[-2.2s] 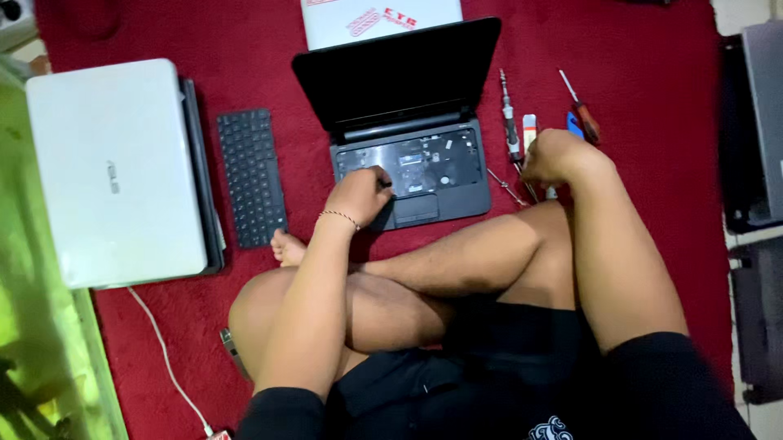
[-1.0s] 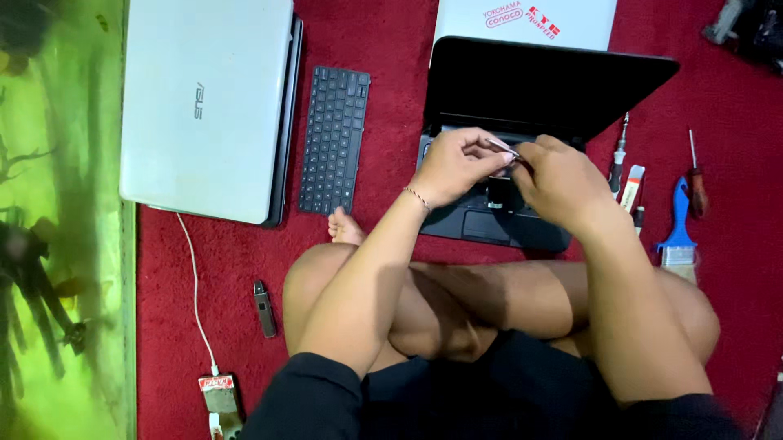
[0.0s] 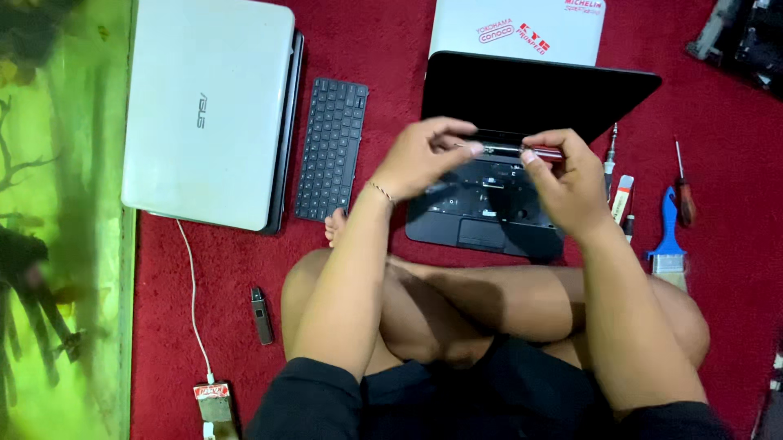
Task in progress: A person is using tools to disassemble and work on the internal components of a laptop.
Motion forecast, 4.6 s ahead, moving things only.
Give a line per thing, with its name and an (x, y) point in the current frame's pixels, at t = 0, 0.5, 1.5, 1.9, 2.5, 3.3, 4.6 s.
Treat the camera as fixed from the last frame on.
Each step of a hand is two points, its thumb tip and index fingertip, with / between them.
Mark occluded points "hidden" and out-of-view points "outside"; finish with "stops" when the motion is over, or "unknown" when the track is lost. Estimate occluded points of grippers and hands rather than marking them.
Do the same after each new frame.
small red precision screwdriver: (520, 150) (452, 156) hidden hidden hidden hidden hidden
left hand: (480, 155)/(480, 132) (415, 166)/(417, 158) (404, 160)/(407, 157) (398, 155)/(403, 152) (405, 163)/(409, 161) stops
right hand: (526, 154)/(525, 141) (455, 157)/(458, 147) (436, 152)/(438, 152) (430, 160)/(444, 150) (438, 152)/(431, 142) (418, 148)/(427, 130) (418, 155)/(423, 137)

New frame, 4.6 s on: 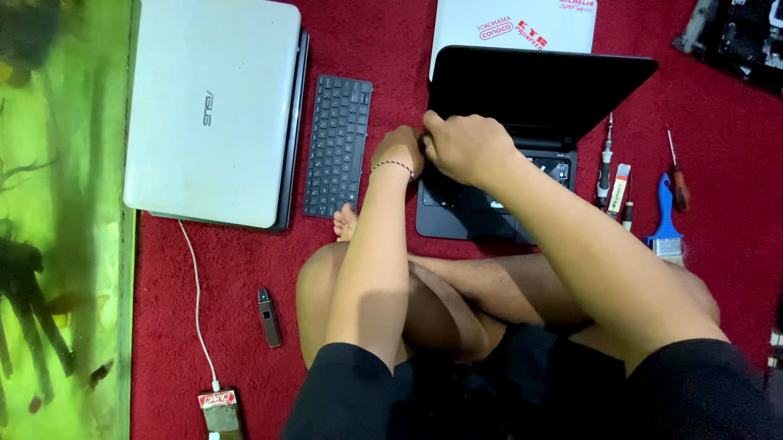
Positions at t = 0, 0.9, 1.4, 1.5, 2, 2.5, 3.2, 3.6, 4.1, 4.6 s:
small red precision screwdriver: hidden (434, 136) (447, 138) (450, 136) (468, 127) (510, 154) (484, 148) (472, 153) hidden hidden
left hand: (414, 155)/(418, 152) (413, 154)/(429, 154) (413, 156)/(429, 152) (414, 157)/(429, 151) (420, 161)/(421, 160) (391, 208)/(382, 209) (395, 204)/(395, 208) (386, 180)/(382, 183) (377, 167)/(368, 169) (398, 185)/(384, 180)
right hand: (428, 144)/(430, 128) (447, 141)/(445, 129) (450, 141)/(458, 132) (453, 139)/(458, 129) (469, 137)/(472, 123) (511, 157)/(512, 144) (487, 151)/(490, 142) (478, 156)/(479, 151) (460, 140)/(465, 148) (471, 140)/(461, 133)

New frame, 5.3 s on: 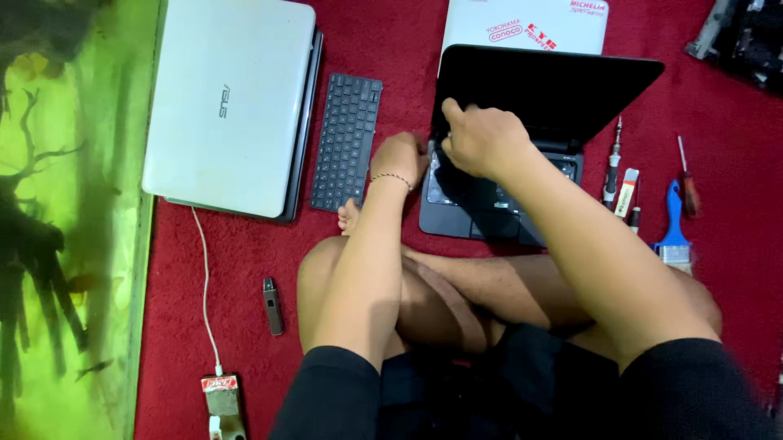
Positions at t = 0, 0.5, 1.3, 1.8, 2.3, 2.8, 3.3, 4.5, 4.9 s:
small red precision screwdriver: hidden hidden hidden hidden (473, 147) (510, 143) (547, 157) hidden hidden
left hand: (425, 161)/(420, 157) (438, 160)/(444, 153) (442, 160)/(442, 154) (443, 160)/(448, 154) (450, 161)/(454, 157) (434, 163)/(437, 164) (404, 192)/(399, 194) (405, 194)/(407, 197) (402, 194)/(407, 196)
right hand: (452, 140)/(448, 106) (452, 141)/(461, 116) (455, 145)/(459, 118) (465, 146)/(461, 120) (485, 140)/(488, 138) (516, 143)/(515, 136) (555, 157)/(555, 153) (532, 156)/(543, 158) (520, 160)/(520, 150)

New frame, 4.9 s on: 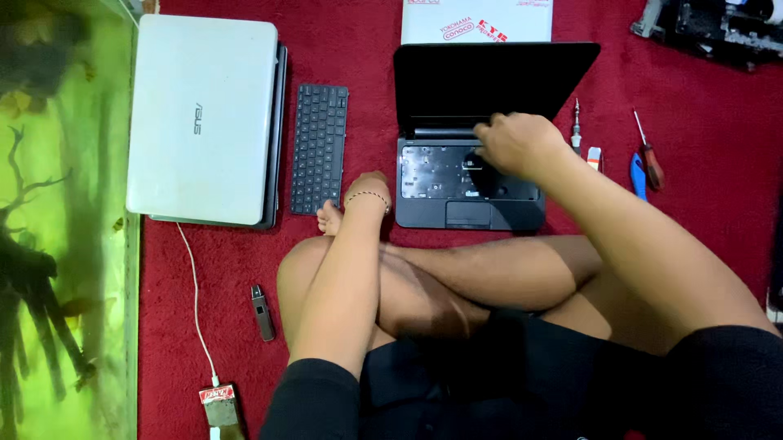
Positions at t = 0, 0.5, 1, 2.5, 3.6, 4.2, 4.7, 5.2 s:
left hand: (377, 192)/(383, 195) (436, 190)/(443, 173) (476, 192)/(470, 162) (468, 182)/(471, 160) (469, 182)/(472, 163) (472, 183)/(471, 163) (472, 188)/(469, 169) (472, 188)/(471, 163)
right hand: (483, 149)/(482, 140) (487, 148)/(488, 125) (486, 144)/(491, 127) (493, 145)/(497, 131) (495, 143)/(501, 139) (502, 147)/(501, 133) (477, 141)/(492, 130) (491, 147)/(495, 133)

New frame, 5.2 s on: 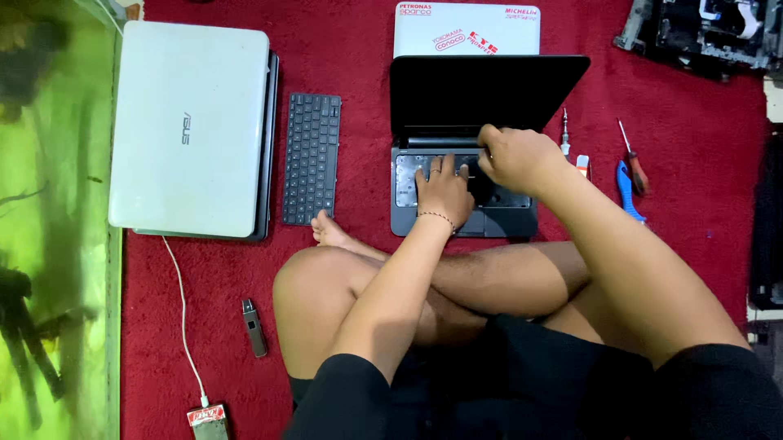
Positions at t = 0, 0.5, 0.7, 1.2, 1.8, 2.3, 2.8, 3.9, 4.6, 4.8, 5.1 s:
small red precision screwdriver: hidden (505, 151) (501, 158) (531, 168) (534, 159) (560, 150) (550, 153) hidden (541, 151) stops
left hand: (466, 197)/(464, 172) (463, 183)/(465, 166) (464, 174)/(467, 167) (387, 189)/(376, 203) (373, 212)/(370, 212) (471, 217)/(456, 197) (468, 229)/(467, 182) stops
right hand: (485, 157)/(488, 143) (508, 153)/(509, 147) (510, 154)/(507, 150) (534, 171)/(536, 166) (542, 159)/(541, 154) (566, 151)/(572, 145) (554, 152)/(556, 149) (543, 150)/(545, 143) (553, 153)/(557, 148) (550, 149)/(552, 146) (547, 150)/(545, 142)

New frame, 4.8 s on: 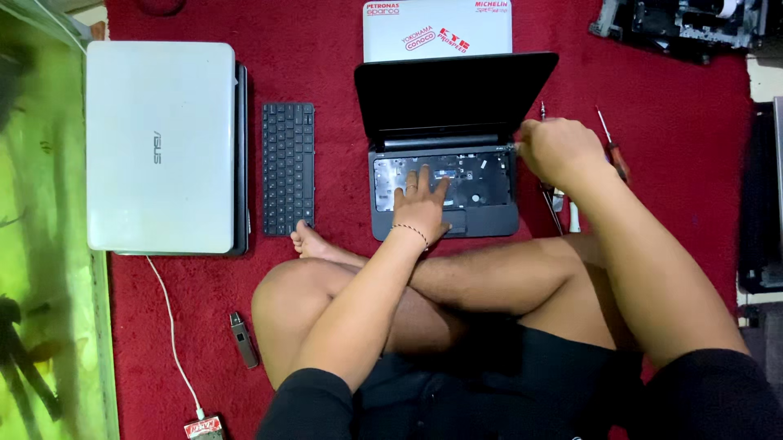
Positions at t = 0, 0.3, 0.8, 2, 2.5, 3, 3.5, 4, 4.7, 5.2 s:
small red precision screwdriver: (517, 147) (518, 146) hidden hidden hidden hidden hidden hidden (541, 144) (518, 162)
right hand: (525, 145)/(528, 140) (522, 146)/(521, 137) (523, 149)/(524, 145) (517, 140)/(524, 128) (523, 147)/(523, 122) (519, 152)/(518, 127) (521, 146)/(521, 133) (524, 143)/(526, 131) (546, 151)/(549, 141) (531, 164)/(526, 152)

